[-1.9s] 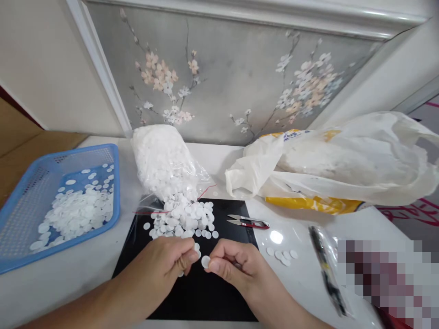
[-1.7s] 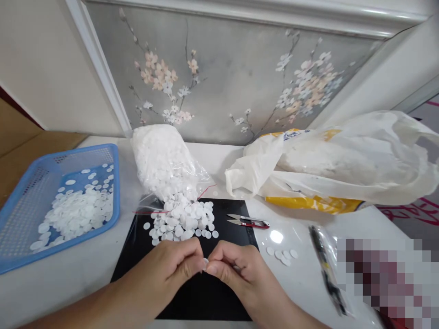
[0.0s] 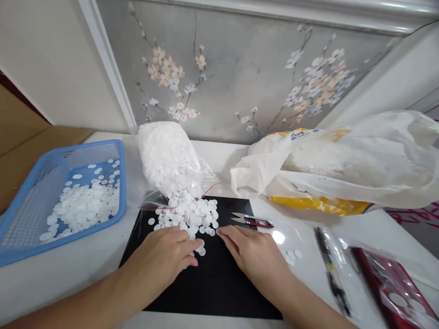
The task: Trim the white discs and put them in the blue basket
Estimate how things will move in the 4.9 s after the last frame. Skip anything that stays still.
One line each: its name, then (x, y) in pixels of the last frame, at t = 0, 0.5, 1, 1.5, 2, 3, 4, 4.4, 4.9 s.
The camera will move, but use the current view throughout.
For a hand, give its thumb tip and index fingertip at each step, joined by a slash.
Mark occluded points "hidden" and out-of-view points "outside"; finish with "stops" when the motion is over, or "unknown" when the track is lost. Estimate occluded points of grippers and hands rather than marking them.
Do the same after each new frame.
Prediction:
small white disc: (219, 232) (218, 231) (213, 246) hidden hidden hidden hidden hidden hidden
left hand: (195, 256)/(200, 254) (189, 227)/(197, 231) (200, 237)/(207, 250) (197, 228)/(186, 252) (197, 242)/(201, 244) (189, 214)/(181, 230) (187, 232)/(193, 236) (192, 234)/(194, 243) (202, 231)/(195, 246)
right hand: (226, 232)/(221, 238) (226, 231)/(222, 241) (214, 238)/(221, 250) (216, 236)/(213, 236) (215, 231)/(221, 244) (205, 231)/(202, 241) (213, 227)/(202, 227) (204, 230)/(209, 248) (205, 228)/(219, 244)

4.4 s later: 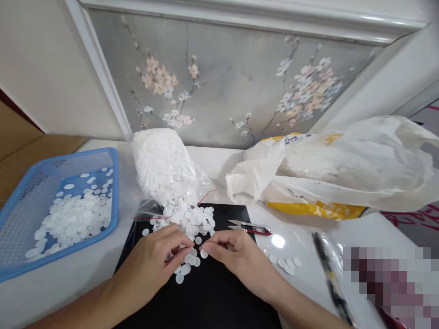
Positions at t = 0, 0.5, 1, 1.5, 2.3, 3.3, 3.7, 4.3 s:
handful of white discs: hidden hidden (172, 268) (178, 271) (186, 282) (175, 269) hidden hidden
left hand: (188, 246)/(190, 255) (198, 244)/(190, 259) (193, 239)/(193, 263) (194, 241)/(196, 266) (209, 263)/(203, 271) (190, 232)/(193, 260) (183, 231)/(190, 236) (186, 247)/(191, 254)
right hand: (201, 242)/(206, 261) (200, 240)/(216, 257) (201, 238)/(212, 261) (200, 243)/(201, 252) (202, 252)/(202, 260) (226, 214)/(234, 244) (206, 236)/(204, 235) (209, 250)/(203, 258)

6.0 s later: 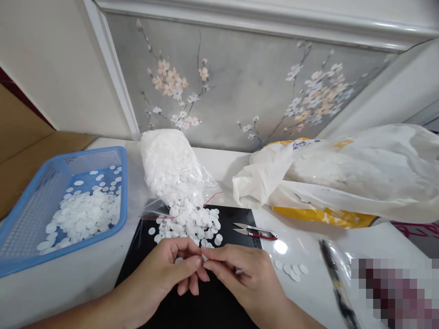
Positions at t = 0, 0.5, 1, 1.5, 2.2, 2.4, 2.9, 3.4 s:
small white disc: (204, 259) (214, 249) (201, 263) (196, 265) hidden hidden hidden hidden
small white disc: hidden hidden hidden (217, 242) (219, 242) (221, 239) (234, 228) hidden
left hand: (208, 254)/(205, 267) (204, 255)/(199, 265) (201, 242)/(206, 270) (200, 238)/(209, 260) (197, 242)/(201, 250) (206, 250)/(209, 250) (210, 242)/(206, 252) (202, 243)/(194, 260)
right hand: (207, 260)/(199, 259) (216, 238)/(224, 253) (207, 265)/(206, 281) (220, 237)/(217, 247) (218, 236)/(223, 249) (222, 227)/(229, 239) (233, 218)/(245, 233) (232, 225)/(231, 234)

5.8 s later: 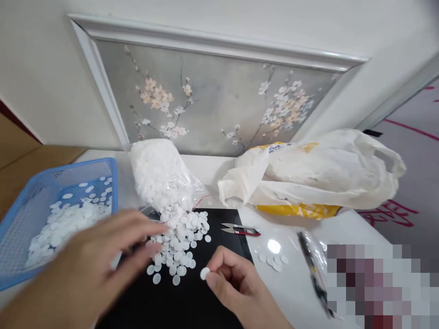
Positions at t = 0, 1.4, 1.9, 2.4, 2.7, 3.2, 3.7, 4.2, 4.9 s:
red-handled thread snips: (241, 230) (224, 267) (222, 270) (221, 271) (221, 271) (239, 233) (245, 236) stops
small white disc: (205, 273) (208, 261) (211, 267) (212, 269) (212, 270) (209, 267) (209, 267) (215, 277) (216, 278)
left hand: (147, 251)/(155, 227) (216, 256)/(213, 264) (219, 262)/(215, 271) (220, 265)/(217, 274) (221, 266)/(217, 275) (219, 265)/(217, 259) (215, 266)/(214, 270) (211, 274)/(224, 282) (210, 274)/(221, 281)
right hand: (204, 266)/(215, 280) (229, 272)/(212, 247) (229, 275)/(213, 255) (229, 274)/(214, 257) (230, 276)/(214, 259) (241, 230)/(233, 221) (233, 242)/(230, 248) (224, 271)/(223, 280) (227, 269)/(224, 286)

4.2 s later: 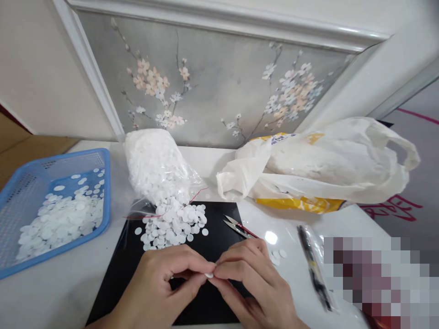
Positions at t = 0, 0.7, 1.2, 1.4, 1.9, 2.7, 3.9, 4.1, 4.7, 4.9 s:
small white disc: (209, 274) (210, 275) (210, 273) (211, 270) (276, 254) hidden hidden hidden hidden hidden
small white disc: (205, 232) (205, 232) (205, 232) (205, 232) (205, 232) (210, 228) (216, 226) (207, 246) (202, 254) (202, 254)
left hand: (205, 270)/(218, 279) (204, 270)/(215, 277) (194, 276)/(211, 274) (195, 269)/(208, 273) (163, 232)/(160, 246) (188, 283)/(200, 262) outside/(250, 306) unknown
right hand: (218, 268)/(217, 278) (221, 266)/(217, 283) (223, 265)/(220, 281) (226, 260)/(224, 277) (294, 250)/(279, 262) (211, 224)/(216, 229) (217, 223)/(216, 224) (210, 243)/(211, 246) (210, 243)/(202, 247) (206, 256)/(201, 261)

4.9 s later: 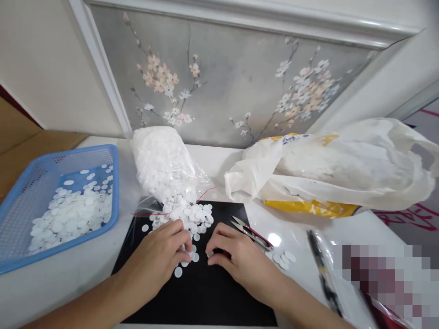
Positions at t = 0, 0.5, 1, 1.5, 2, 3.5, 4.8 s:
small white disc: hidden (208, 246) (212, 236) (213, 235) (214, 237) (225, 240) (207, 247)
left hand: (183, 247)/(188, 258) (193, 239)/(194, 241) (188, 225)/(198, 227) (183, 232)/(198, 225) (195, 245)/(202, 228) (197, 243)/(204, 233) (197, 241)/(198, 238)
right hand: (213, 255)/(208, 260) (208, 239)/(205, 244) (216, 229)/(213, 229) (213, 241)/(213, 230) (211, 239)/(207, 236) (219, 224)/(225, 241) (207, 246)/(207, 257)

